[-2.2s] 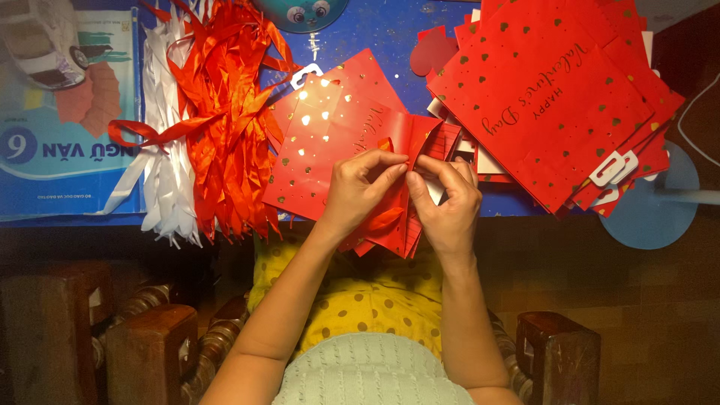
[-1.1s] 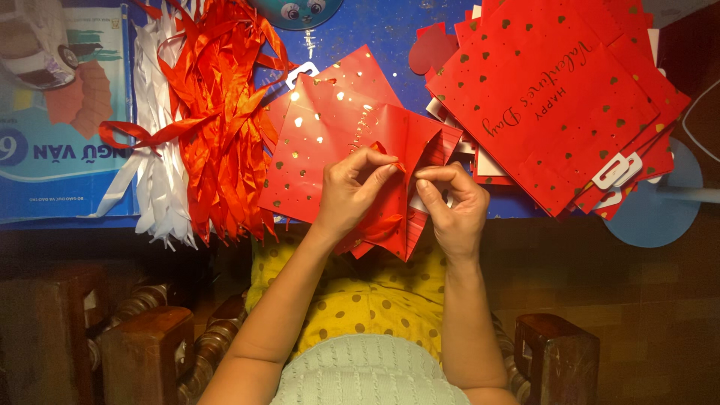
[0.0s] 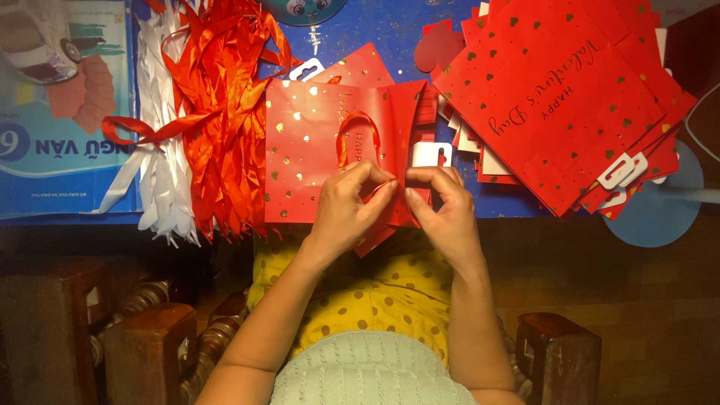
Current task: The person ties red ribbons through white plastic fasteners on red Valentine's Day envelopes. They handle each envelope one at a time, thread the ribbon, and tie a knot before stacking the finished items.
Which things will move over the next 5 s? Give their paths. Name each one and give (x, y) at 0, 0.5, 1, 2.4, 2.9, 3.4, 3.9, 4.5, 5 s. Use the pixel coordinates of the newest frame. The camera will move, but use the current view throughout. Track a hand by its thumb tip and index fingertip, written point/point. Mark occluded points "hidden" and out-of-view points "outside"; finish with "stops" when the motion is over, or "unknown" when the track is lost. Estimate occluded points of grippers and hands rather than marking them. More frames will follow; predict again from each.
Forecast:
red Valentine gift bag with white hang tab: (343, 154) (342, 154) (344, 157) (344, 170) (335, 151) (349, 143) (347, 142) (344, 146) (344, 140)
red satin ribbon: hidden hidden hidden hidden (447, 173) (412, 164) (409, 167) (370, 158) (367, 141)
left hand: (389, 185)/(383, 183) (390, 188)/(383, 179) (392, 188)/(393, 183) (307, 121)/(295, 91) (244, 196)/(224, 189) (406, 187)/(386, 169) (405, 180)/(393, 179) (359, 164)/(357, 154) (398, 202)/(392, 182)
right hand: (408, 194)/(410, 178) (404, 190)/(407, 179) (415, 195)/(411, 188) (406, 193)/(406, 172) (446, 191)/(450, 186) (439, 187)/(428, 171) (398, 195)/(422, 152) (392, 195)/(419, 146) (426, 193)/(462, 145)

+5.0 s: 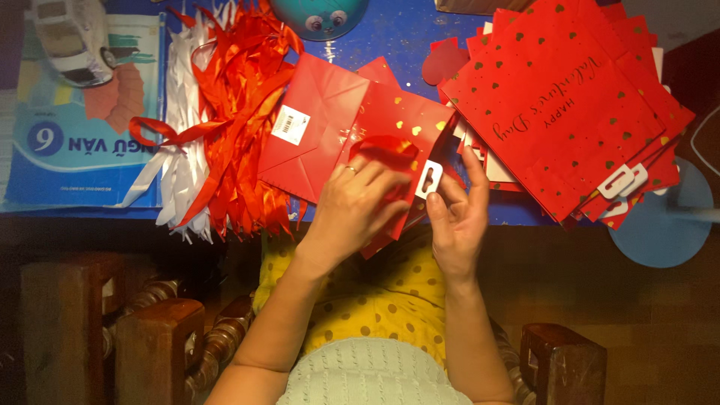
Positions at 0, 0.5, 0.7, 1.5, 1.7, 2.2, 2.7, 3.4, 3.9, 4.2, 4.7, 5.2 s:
red satin ribbon: (377, 146) (384, 139) (385, 137) (387, 139) (386, 138) (407, 113) (379, 108) stops
left hand: (405, 204)/(399, 185) (400, 179)/(396, 175) (399, 181)/(398, 177) (401, 186)/(404, 179) (398, 185)/(398, 181) (412, 147)/(412, 106) (425, 150)/(424, 134) (405, 139)/(406, 134) (414, 144)/(414, 138) (410, 141)/(413, 139) (406, 138)/(401, 142) (403, 136)/(397, 141)
right hand: (431, 196)/(467, 152) (411, 190)/(412, 183) (413, 185)/(416, 182) (416, 186)/(418, 170) (417, 183)/(419, 174) (437, 171)/(438, 159) (434, 171)/(432, 150) (424, 154)/(423, 146) (421, 153)/(428, 144) (423, 153)/(428, 144) (430, 147)/(428, 147) (424, 152)/(428, 142)

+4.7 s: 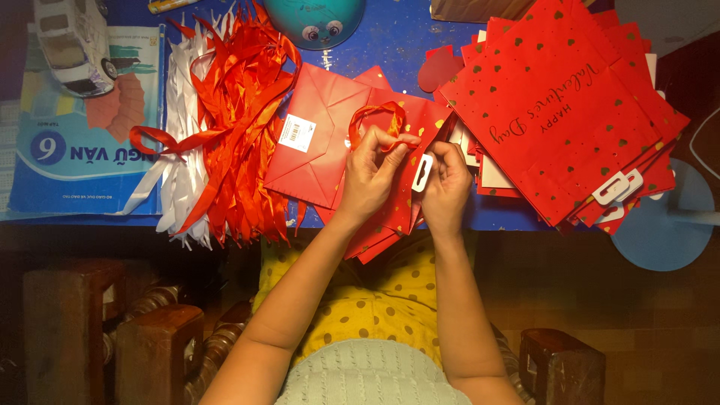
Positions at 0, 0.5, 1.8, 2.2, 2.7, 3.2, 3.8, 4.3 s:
red Valentine gift bag with white hang tab: (353, 149) (353, 149) (361, 149) (361, 149) (358, 155) (392, 175) (553, 124) (553, 124)
red Valentine gift bag with gold hearts: (375, 78) (375, 78) (375, 78) (375, 78) (375, 78) (375, 78) (375, 78) (362, 156)
small stack of red gift bags: (371, 244) (371, 244) (371, 244) (371, 244) (371, 244) (371, 244) (371, 244) (355, 201)
red satin ribbon: (375, 113) (374, 113) (218, 116) hidden hidden hidden hidden hidden
left hand: (403, 145)/(398, 149) (399, 143)/(394, 147) (249, 93)/(223, 96) (362, 128)/(339, 81) (414, 173)/(381, 118) (502, 294)/(499, 220) (498, 233)/(502, 181) (397, 227)/(418, 171)
right hand: (426, 153)/(425, 153) (421, 158)/(425, 148) (444, 153)/(435, 147) (455, 152)/(436, 143) (425, 180)/(424, 164) (521, 203)/(510, 182) (673, 227)/(708, 208) (441, 174)/(435, 159)

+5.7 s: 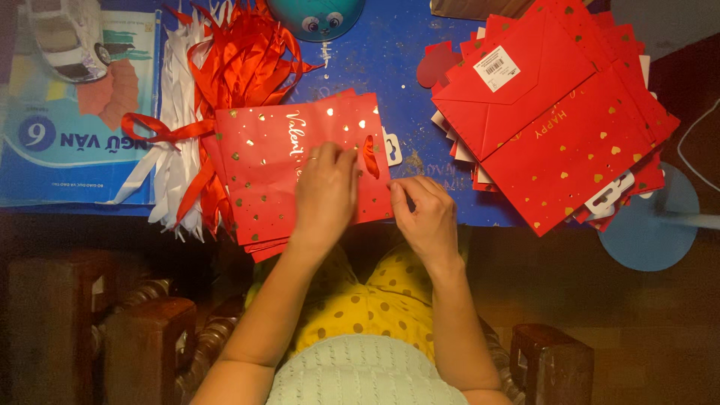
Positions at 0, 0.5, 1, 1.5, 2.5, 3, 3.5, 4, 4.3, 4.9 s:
red Valentine gift bag with gold hearts: (304, 166) (315, 165) (318, 172) (317, 171) (319, 173) (326, 171) stops
small stack of red gift bags: (295, 186) (239, 180) stops
red satin ribbon: (370, 156) (382, 163) (380, 175) (365, 135) (340, 129) (354, 132) (354, 133) (353, 131) (352, 132) (357, 164)
left hand: (357, 170)/(353, 151) (386, 170)/(377, 172) (368, 204)/(362, 204) (401, 185)/(389, 159) (375, 151)/(374, 150) (383, 157)/(382, 153) (384, 161)/(383, 155) (383, 159)/(382, 151) (379, 157)/(377, 151) (372, 154)/(369, 153)
right hand: (396, 184)/(394, 183) (378, 193)/(387, 147) (367, 191)/(378, 141) (361, 182)/(382, 139) (398, 161)/(395, 137) (395, 165)/(398, 157) (397, 158)/(400, 147) (399, 161)/(402, 157) (400, 160)/(401, 158) (394, 159)/(396, 157)

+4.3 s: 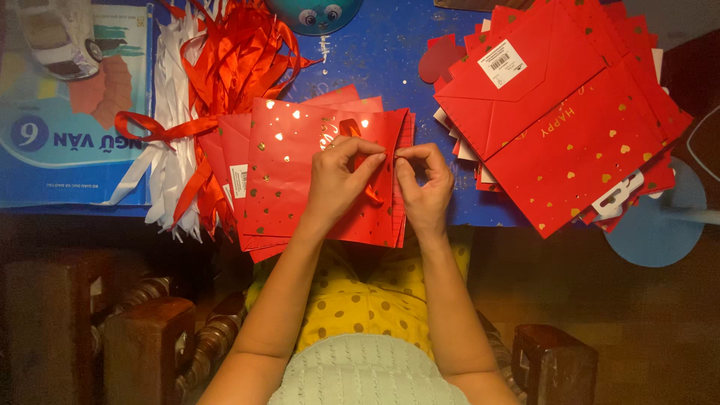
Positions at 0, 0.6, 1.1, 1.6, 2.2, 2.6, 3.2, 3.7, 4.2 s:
red satin ribbon: (351, 130) (356, 163) (358, 163) (345, 171) (326, 167) (327, 168) (325, 169) (330, 173) (334, 188)
left hand: (379, 156)/(377, 149) (372, 152)/(369, 151) (378, 158)/(375, 148) (356, 141)/(347, 124) (388, 197)/(378, 193) (384, 217)/(376, 202) (386, 208)/(379, 205) stops
right hand: (400, 158)/(401, 156) (394, 158)/(396, 156) (394, 159)/(395, 153) (402, 157)/(401, 150) (402, 207)/(396, 195) (400, 213)/(397, 201) (397, 210)/(398, 200) (400, 206)/(401, 204) (401, 203)/(405, 197)

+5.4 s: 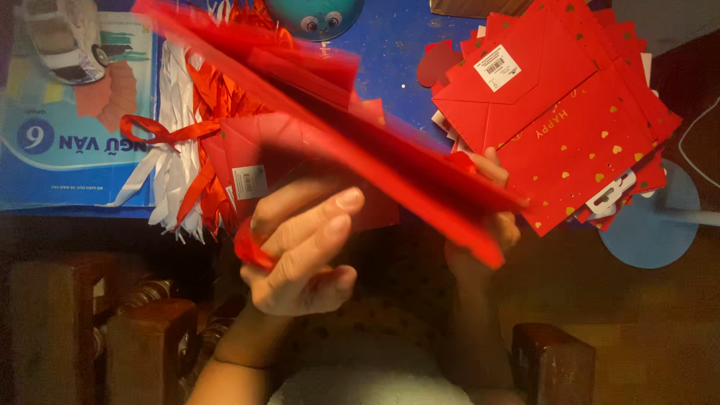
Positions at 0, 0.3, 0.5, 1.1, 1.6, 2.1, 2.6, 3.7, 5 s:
red Valentine gift bag with gold hearts: (338, 124) (341, 150) stops
red satin ribbon: (252, 247) (284, 206) (296, 168) (307, 180) (282, 222) (289, 224) (311, 204) (319, 205) (325, 157)
red satin ribbon: hidden (399, 171) (398, 162) (399, 178) (390, 169) (374, 162) (371, 135) (380, 152) (350, 174)
left hand: (361, 260)/(345, 214) (368, 184)/(371, 169) (395, 170)/(387, 153) (402, 177)/(398, 175) (367, 167)/(381, 162) (348, 158)/(365, 126) (396, 159)/(399, 139) (395, 146)/(394, 135) (337, 132)/(341, 121)
right hand: (454, 209)/(454, 184) (413, 185)/(399, 184) (422, 188)/(405, 178) (389, 189)/(400, 139) (380, 193)/(402, 136) (398, 181)/(422, 136) (415, 171)/(433, 132) (401, 150)/(406, 146) (422, 155)/(412, 151)

